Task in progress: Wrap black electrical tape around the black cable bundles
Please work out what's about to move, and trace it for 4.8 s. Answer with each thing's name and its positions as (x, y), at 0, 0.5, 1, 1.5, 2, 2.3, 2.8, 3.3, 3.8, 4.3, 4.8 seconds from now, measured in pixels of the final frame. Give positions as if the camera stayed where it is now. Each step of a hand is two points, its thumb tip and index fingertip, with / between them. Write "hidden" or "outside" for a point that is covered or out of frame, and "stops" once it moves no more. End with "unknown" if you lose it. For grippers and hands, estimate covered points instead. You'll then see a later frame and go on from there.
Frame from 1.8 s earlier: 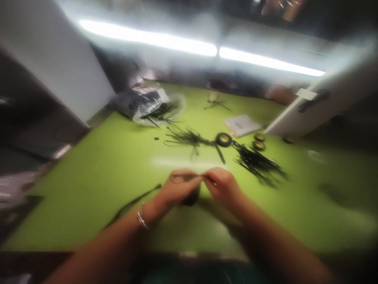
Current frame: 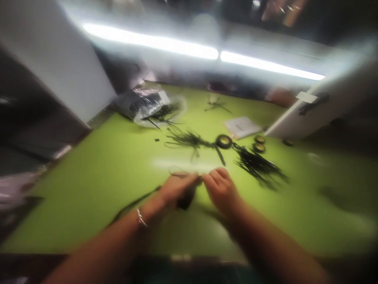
black electrical tape roll: (187, 198) (191, 197) (185, 195) (186, 198) (184, 198) (186, 196) (187, 199) (187, 196) (184, 198) (203, 187) (195, 190)
looped black cable bundle: (190, 175) (193, 178) (194, 175) (195, 177) (197, 179) (198, 177) (196, 178) (199, 176) (199, 178) stops
left hand: (199, 177)/(200, 183) (201, 180)/(200, 184) (198, 179)/(202, 186) (197, 176)/(196, 184) (200, 186)/(202, 183) (201, 176)/(201, 186) (200, 178)/(198, 183) (197, 183)/(202, 184) (200, 177)/(198, 185) (198, 174)/(200, 176) (199, 179)/(202, 183)

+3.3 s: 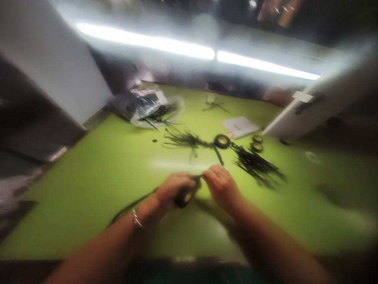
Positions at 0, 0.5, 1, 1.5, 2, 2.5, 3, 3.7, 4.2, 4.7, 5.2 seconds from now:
black electrical tape roll: (185, 196) (182, 199) (201, 187) (193, 191) (201, 184) (197, 192) (194, 198) (192, 200) (189, 200) (186, 203) (181, 203)
left hand: (195, 184)/(200, 184) (198, 177)/(196, 185) (196, 174)/(198, 176) (197, 179)/(200, 184) (191, 168)/(191, 164) (201, 183)/(205, 183) (203, 187)/(207, 185) (203, 179)/(202, 185) (203, 181)/(204, 182) (199, 177)/(197, 185) (199, 176)/(194, 184)
right hand: (207, 176)/(204, 182) (207, 178)/(205, 186) (209, 178)/(206, 180) (205, 181)/(203, 182) (210, 178)/(207, 181) (205, 183)/(201, 184) (205, 184)/(202, 184) (208, 178)/(205, 182) (208, 176)/(206, 179) (208, 179)/(198, 177) (206, 180)/(197, 180)

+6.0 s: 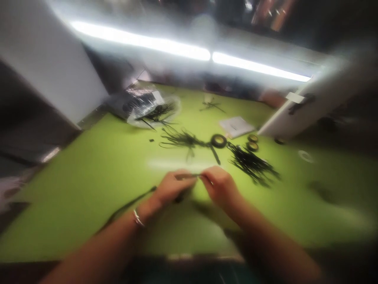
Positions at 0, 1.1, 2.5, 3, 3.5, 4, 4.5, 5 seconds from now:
black electrical tape roll: (181, 196) (187, 192) (183, 198) (189, 198) (187, 193) (183, 196) (186, 192) (189, 188)
left hand: (199, 180)/(195, 182) (198, 177)/(196, 180) (196, 178)/(194, 185) (194, 181)/(194, 185) (194, 186)/(198, 179) (196, 178)/(196, 182) (190, 182)/(197, 183) (198, 184)/(196, 172)
right hand: (203, 176)/(202, 182) (204, 175)/(201, 178) (204, 177)/(204, 186) (201, 184)/(199, 188) (205, 177)/(200, 180) (204, 176)/(202, 181) (200, 182)/(194, 180) (203, 175)/(201, 180)

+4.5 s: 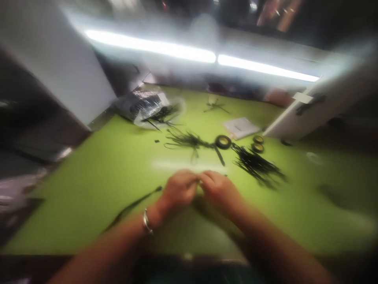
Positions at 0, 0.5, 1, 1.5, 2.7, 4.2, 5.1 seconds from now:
black electrical tape roll: (191, 192) (194, 188) (193, 195) hidden hidden (199, 199) (193, 182)
looped black cable bundle: (200, 181) (205, 174) (207, 178) (200, 179) hidden hidden hidden
left hand: (195, 182)/(202, 184) (203, 185)/(200, 173) (196, 183)/(204, 181) (198, 178)/(198, 185) (223, 246)/(218, 257) (203, 183)/(201, 182) (196, 170)/(195, 169)
right hand: (205, 182)/(198, 181) (207, 176)/(206, 181) (210, 177)/(205, 176) (205, 184)/(198, 184) (235, 253)/(231, 242) (220, 175)/(216, 170) (200, 153)/(200, 155)

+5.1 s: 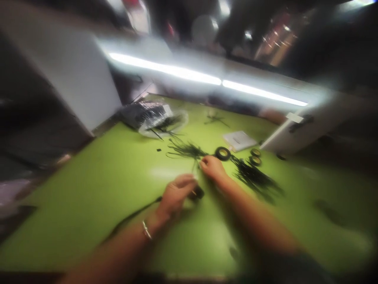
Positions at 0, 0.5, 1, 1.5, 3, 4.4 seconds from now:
black electrical tape roll: (196, 193) (193, 199) (193, 205) (193, 205) (193, 203) (200, 207)
looped black cable bundle: (193, 155) (196, 159) (203, 160) (189, 183) (193, 179) (187, 182)
left hand: (198, 182)/(197, 181) (198, 180)/(199, 182) (203, 186)/(201, 189) (201, 188)/(199, 193) (200, 183)/(201, 191) (199, 185)/(200, 189)
right hand: (201, 164)/(201, 166) (210, 165)/(209, 168) (223, 164)/(222, 164) (202, 188)/(202, 191) (205, 185)/(205, 187) (203, 192)/(194, 192)

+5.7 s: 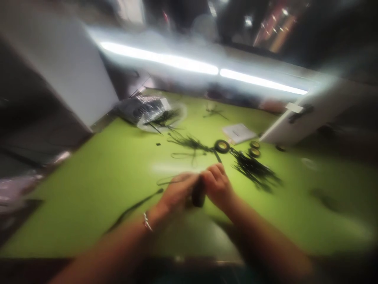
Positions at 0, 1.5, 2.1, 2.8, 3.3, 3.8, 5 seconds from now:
black electrical tape roll: (198, 192) (190, 194) (189, 196) (187, 195) (192, 191) hidden hidden

